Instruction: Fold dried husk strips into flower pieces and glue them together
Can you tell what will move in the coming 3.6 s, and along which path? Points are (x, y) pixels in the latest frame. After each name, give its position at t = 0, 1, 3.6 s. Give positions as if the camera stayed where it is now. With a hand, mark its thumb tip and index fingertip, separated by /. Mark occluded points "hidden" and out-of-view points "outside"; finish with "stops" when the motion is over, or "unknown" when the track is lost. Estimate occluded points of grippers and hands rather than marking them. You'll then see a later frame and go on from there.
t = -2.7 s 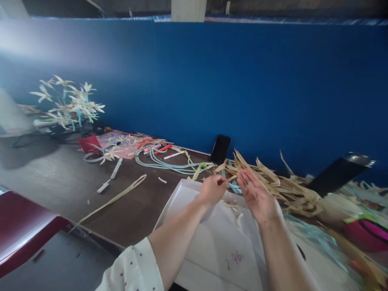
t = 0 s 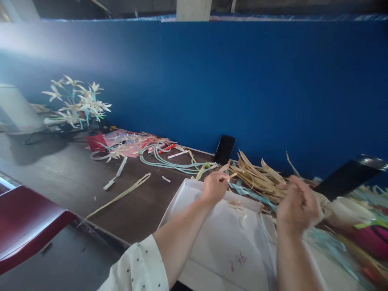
small folded husk strip: (232, 175) (225, 173) (243, 191)
left hand: (227, 179)/(231, 181) (221, 175)/(226, 178) (240, 196)/(243, 198)
right hand: (290, 184)/(291, 175) (257, 185)/(258, 181) (248, 209)/(247, 185)

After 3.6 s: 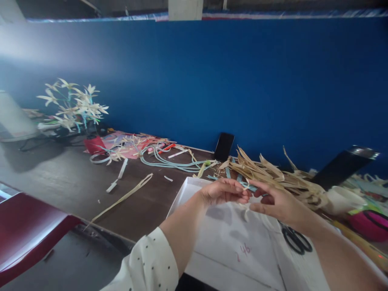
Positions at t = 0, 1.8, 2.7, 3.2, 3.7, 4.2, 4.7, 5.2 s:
small folded husk strip: (246, 185) (243, 178) (241, 174) (240, 175) (242, 177) (241, 176) (240, 173) (236, 171)
left hand: (242, 190)/(246, 192) (241, 185)/(245, 186) (238, 180)/(239, 182) (238, 181)/(239, 183) (240, 183)/(240, 184) (239, 182)/(239, 183) (238, 179)/(237, 181) (235, 175)/(235, 177)
right hand: (251, 203)/(248, 180) (267, 215)/(262, 205) unknown

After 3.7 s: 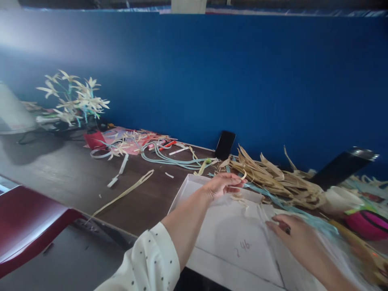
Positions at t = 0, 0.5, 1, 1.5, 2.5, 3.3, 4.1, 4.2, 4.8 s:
small folded husk strip: (244, 175) (243, 173) (242, 171) (237, 169) (242, 176) (239, 177) (270, 172) (270, 172) (260, 171)
left hand: (241, 181)/(241, 181) (240, 180)/(240, 181) (239, 177)/(239, 178) (237, 172)/(236, 174) (243, 178)/(240, 181) (239, 180)/(237, 184) (220, 182)/(222, 187) (217, 186)/(218, 188) (219, 188)/(221, 189)
right hand: (270, 218)/(273, 220) (282, 201)/(285, 206) (263, 179)/(261, 175) (246, 169)/(245, 169) (244, 174)/(243, 175) (241, 175)/(240, 177) (268, 171)/(268, 174) (267, 170)/(267, 173) (257, 172)/(256, 172)

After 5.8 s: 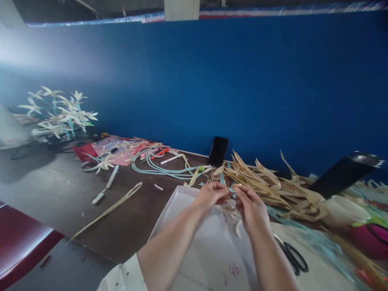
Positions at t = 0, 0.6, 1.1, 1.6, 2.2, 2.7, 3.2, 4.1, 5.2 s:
left hand: (232, 189)/(227, 191) (233, 191)/(227, 192) (233, 190)/(227, 191) (235, 191)/(228, 191) (235, 192)/(232, 194) (234, 191)/(231, 193) (232, 191)/(230, 194) (232, 191)/(229, 194) (236, 194)/(234, 194)

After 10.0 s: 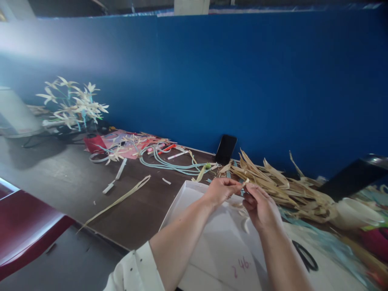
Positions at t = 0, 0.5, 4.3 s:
small folded husk strip: (246, 183) (245, 182) (236, 182)
left hand: (246, 185)/(242, 187) (244, 185)/(242, 187) (236, 183)/(234, 185)
right hand: (247, 185)/(246, 186) (247, 185)/(246, 187) (288, 162)/(290, 160)

